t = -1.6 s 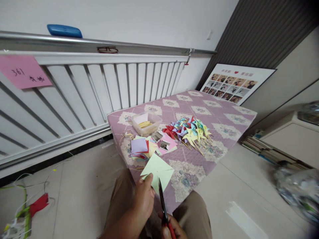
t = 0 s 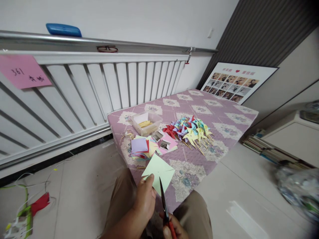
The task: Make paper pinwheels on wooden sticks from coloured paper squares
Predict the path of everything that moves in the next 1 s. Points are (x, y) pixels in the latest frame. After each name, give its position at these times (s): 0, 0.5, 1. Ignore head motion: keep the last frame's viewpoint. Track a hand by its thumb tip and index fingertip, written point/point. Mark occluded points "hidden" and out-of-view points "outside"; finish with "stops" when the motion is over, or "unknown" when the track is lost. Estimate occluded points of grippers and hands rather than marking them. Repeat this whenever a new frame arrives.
light green paper square: (159, 174) (157, 188) (156, 205)

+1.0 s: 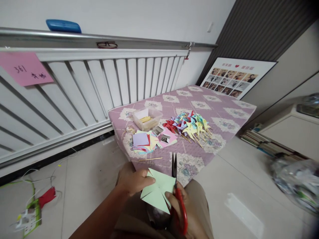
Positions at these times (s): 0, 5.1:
red-handled scissors: (177, 191) (192, 194)
right hand: (165, 190)/(166, 180) (181, 196)/(180, 183)

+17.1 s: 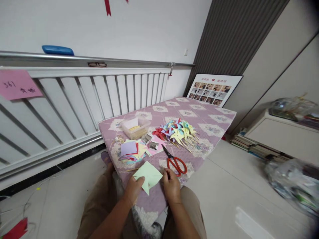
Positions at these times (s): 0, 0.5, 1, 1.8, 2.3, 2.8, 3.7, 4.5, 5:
light green paper square: (148, 177) (146, 176) (146, 180) (147, 183) (147, 181) (146, 180) (147, 181) (148, 180) (148, 192)
left hand: (147, 176)/(147, 176) (144, 175)/(145, 172) (143, 180)/(145, 175) (146, 181)/(146, 176) (146, 181)/(147, 175) (148, 181)/(147, 177) (151, 184)/(150, 178) (150, 184)/(149, 181) (146, 194)/(146, 193)
right hand: (165, 172)/(163, 169) (163, 176)/(164, 171) (153, 195)/(153, 186) (152, 197)/(150, 192) (151, 195)/(150, 191) (151, 189)/(149, 194) (153, 188)/(152, 193) (153, 187)/(152, 193) (161, 190)/(160, 185)

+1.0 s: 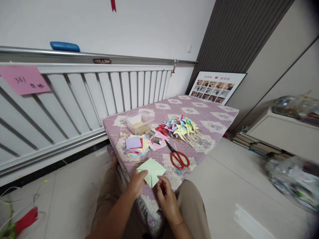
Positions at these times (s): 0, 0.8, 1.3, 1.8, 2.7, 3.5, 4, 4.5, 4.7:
light green paper square: (152, 171) (153, 174) (153, 173) (152, 171) (153, 172) (154, 172) (154, 182) (155, 192) (155, 192)
left hand: (150, 171)/(150, 167) (152, 171)/(152, 168) (153, 172)/(152, 167) (154, 172)/(153, 169) (157, 175)/(155, 170) (156, 175)/(154, 172) (153, 184)/(152, 183) (149, 193)/(151, 189) (149, 191)/(150, 187)
right hand: (159, 185)/(158, 177) (158, 186)/(155, 183) (157, 185)/(155, 182) (157, 180)/(155, 184) (159, 178)/(158, 183) (158, 178)/(158, 183) (167, 180)/(165, 176) (154, 192)/(152, 188) (154, 192)/(152, 187)

